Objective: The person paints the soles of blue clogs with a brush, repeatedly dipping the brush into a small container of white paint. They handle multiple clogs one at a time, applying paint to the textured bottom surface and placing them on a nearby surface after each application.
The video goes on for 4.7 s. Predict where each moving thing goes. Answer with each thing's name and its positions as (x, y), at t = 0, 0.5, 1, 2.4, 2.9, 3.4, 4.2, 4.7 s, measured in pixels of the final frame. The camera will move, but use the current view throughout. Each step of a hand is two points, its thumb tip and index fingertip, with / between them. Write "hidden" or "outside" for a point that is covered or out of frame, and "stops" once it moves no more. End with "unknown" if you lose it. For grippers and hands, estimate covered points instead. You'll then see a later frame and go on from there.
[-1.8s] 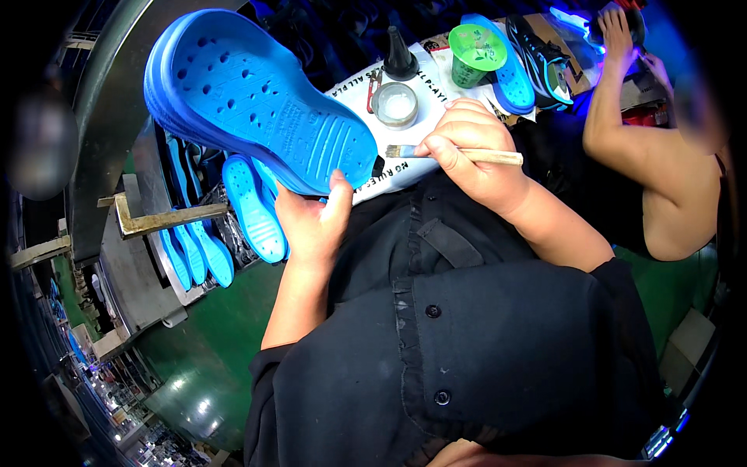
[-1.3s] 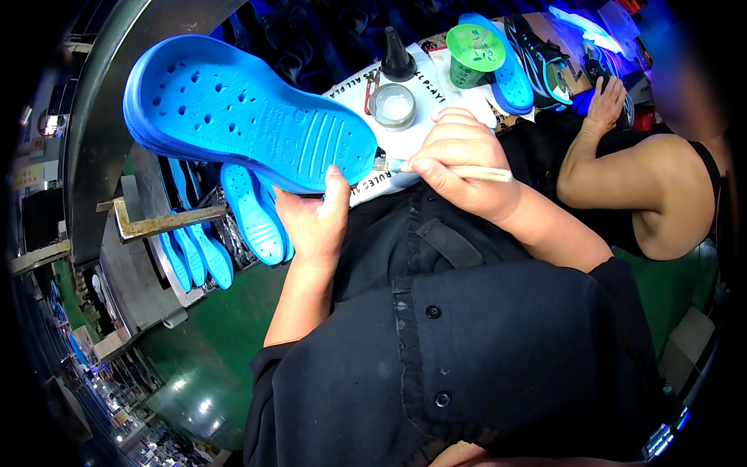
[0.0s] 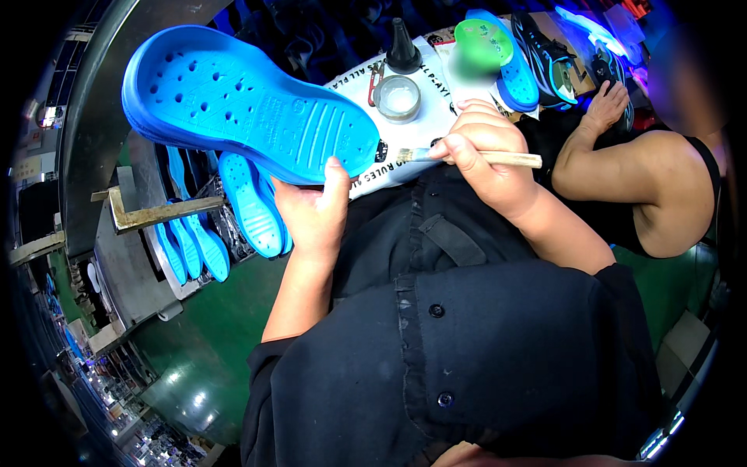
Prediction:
wooden-handled paint brush: (469, 156) (528, 135) (530, 131) (464, 127) (443, 156) (464, 148) (452, 158) (444, 154)
blue clog sole: (250, 107) outside hidden hidden hidden hidden hidden hidden
blue clog sole: hidden hidden hidden (249, 139) (248, 100) (254, 96) (229, 153) (230, 129)
left hand: (331, 160)/(299, 140) (427, 126)/(406, 59) outside (315, 174)/(301, 153) (339, 162)/(314, 140) (345, 157)/(322, 138) (343, 155)/(320, 141) (339, 155)/(312, 138)
right hand: (447, 141)/(447, 154) (522, 113)/(506, 131) (528, 112)/(511, 125) (461, 101)/(441, 126) (422, 147)/(426, 155) (436, 142)/(440, 145) (430, 152)/(431, 155) (422, 146)/(426, 152)

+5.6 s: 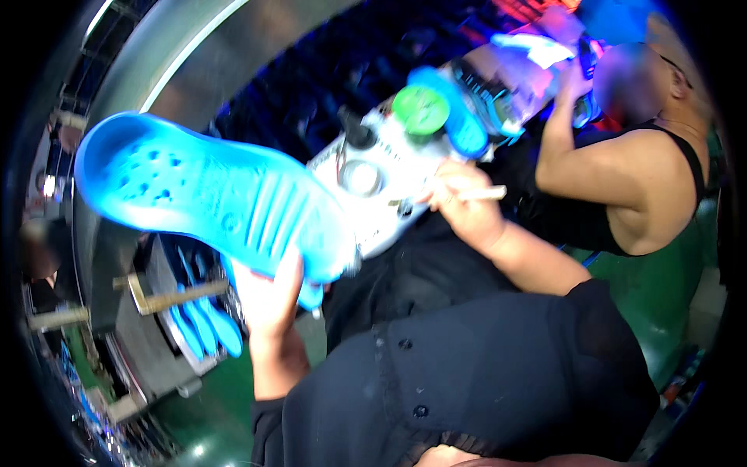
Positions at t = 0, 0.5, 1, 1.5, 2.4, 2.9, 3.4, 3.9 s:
wooden-handled paint brush: (451, 196) (479, 183) (425, 193) (373, 169) (398, 165) (385, 232) (388, 224) (387, 230)
blue clog sole: hidden hidden (250, 285) (265, 284) (246, 251) (234, 225) (231, 227) (230, 242)
left hand: (297, 251)/(267, 208) outside (248, 298)/(230, 292) (261, 304)/(265, 300) (289, 267)/(272, 257) (303, 258)/(278, 243) (300, 260)/(277, 247) (306, 262)/(290, 255)
right hand: (434, 184)/(429, 199) (469, 169)/(462, 184) (410, 184)/(406, 197) (360, 170)/(368, 170) (390, 147)/(382, 166) (365, 228)/(372, 232) (365, 222)/(373, 225) (363, 232)/(370, 231)

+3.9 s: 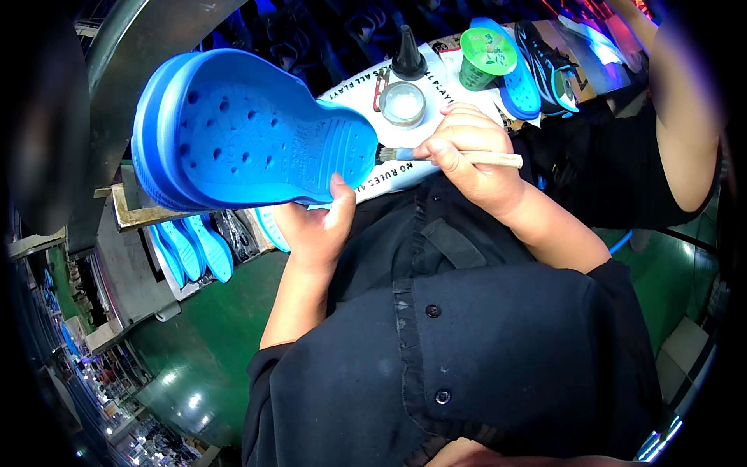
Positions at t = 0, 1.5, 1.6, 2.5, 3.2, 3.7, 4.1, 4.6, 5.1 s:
wooden-handled paint brush: (451, 156) (521, 136) (523, 135) (483, 143) (476, 134) (448, 159) (448, 156) (455, 163) (439, 165)
blue clog sole: hidden hidden hidden (305, 180) (272, 148) (269, 103) (268, 104) (256, 134) (254, 138)
right hand: (424, 151)/(428, 154) (515, 118)/(502, 130) (515, 118)/(503, 131) (476, 124)/(463, 142) (471, 109)/(452, 134) (425, 152)/(432, 158) (426, 149)/(431, 153) (430, 157)/(434, 159) (421, 155)/(427, 161)

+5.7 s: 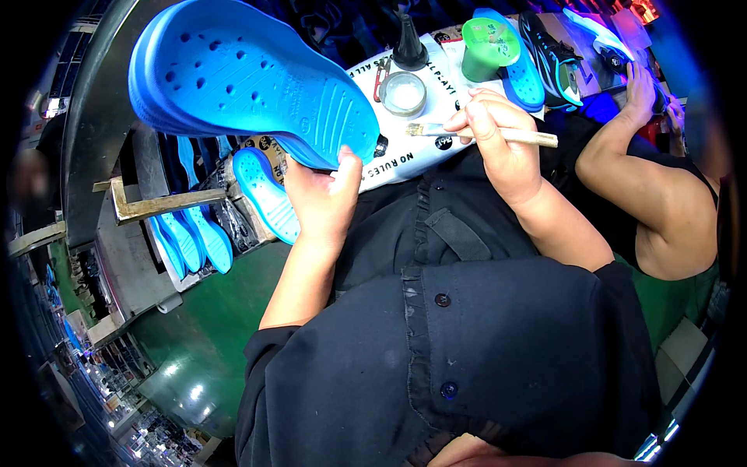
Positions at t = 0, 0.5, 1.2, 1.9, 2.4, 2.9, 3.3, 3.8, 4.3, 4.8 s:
wooden-handled paint brush: (482, 133) (516, 138) (501, 128) (423, 89) (447, 79) (439, 147) (439, 144) (425, 147) (439, 149) (453, 143)
blue clog sole: (254, 86) outside hidden hidden hidden hidden hidden hidden hidden hidden
blue clog sole: (265, 196) (265, 196) (265, 196) (282, 190) (254, 163) (248, 90) (249, 98) (239, 106) (224, 126) (224, 122)
left hand: (346, 147)/(325, 131) (455, 97)/(415, 22) (303, 139)/(284, 119) (296, 216)/(294, 212) (296, 187)/(290, 174) (335, 158)/(315, 141) (336, 165)/(313, 148) (333, 162)/(318, 150) (336, 166)/(307, 147) (331, 164)/(309, 148)
right hand: (466, 109)/(457, 127) (505, 115)/(493, 131) (496, 110)/(479, 124) (409, 85)/(418, 87) (436, 62)/(428, 77) (416, 137)/(418, 143) (414, 130)/(418, 142) (401, 141)/(407, 145) (409, 139)/(416, 147) (430, 124)/(430, 137)

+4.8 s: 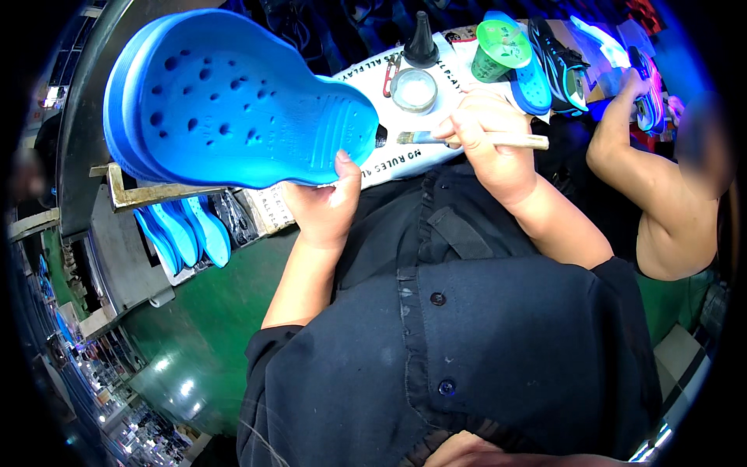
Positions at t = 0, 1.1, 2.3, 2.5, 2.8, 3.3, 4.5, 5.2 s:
wooden-handled paint brush: (473, 139) (540, 129) (455, 119) (475, 126) (471, 91) (440, 83) (458, 139) (463, 131)
blue clog sole: (210, 233) hidden (201, 230) (207, 234) (261, 256) (308, 181) (250, 48) (269, 64)
right hand: (452, 119)/(448, 132) (544, 109)/(523, 122) (458, 94)/(447, 112) (476, 101)/(464, 117) (462, 74)/(452, 84) (425, 77)/(431, 81) (436, 125)/(434, 133) (434, 120)/(436, 129)

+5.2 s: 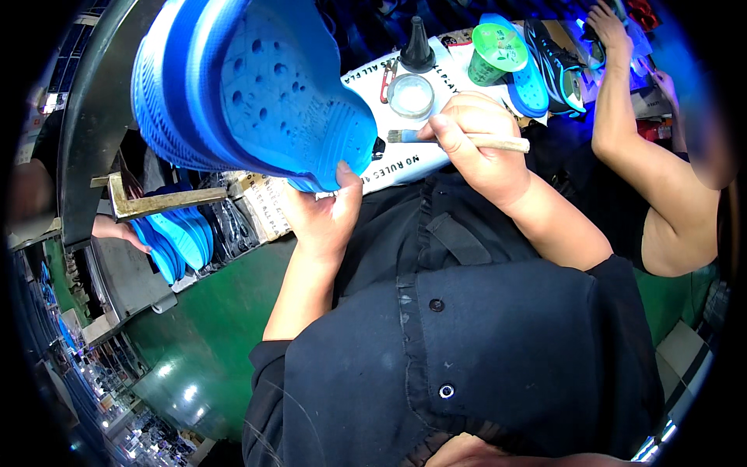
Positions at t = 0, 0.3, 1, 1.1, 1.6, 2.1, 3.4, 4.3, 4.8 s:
wooden-handled paint brush: (458, 139) (451, 150) (449, 157) (457, 166) (491, 133) (496, 127) (490, 119) (529, 124) (527, 124)
blue clog sole: (254, 93) (262, 104) (331, 118) (353, 119) (257, 103) (321, 136) (357, 67) (498, 9) hidden
left hand: (344, 166)/(324, 154) (344, 166)/(331, 152) (348, 168)/(330, 147) (344, 170)/(325, 151) (328, 163)/(303, 144) (326, 163)/(333, 157) (395, 114)/(382, 90) (488, 93)/(450, 24) outside
right hand: (428, 128)/(431, 137) (418, 144)/(426, 147) (399, 152)/(413, 153) (399, 157)/(415, 158) (478, 109)/(464, 126) (499, 100)/(476, 116) (539, 109)/(469, 99) (541, 110)/(507, 115) (542, 109)/(514, 118)

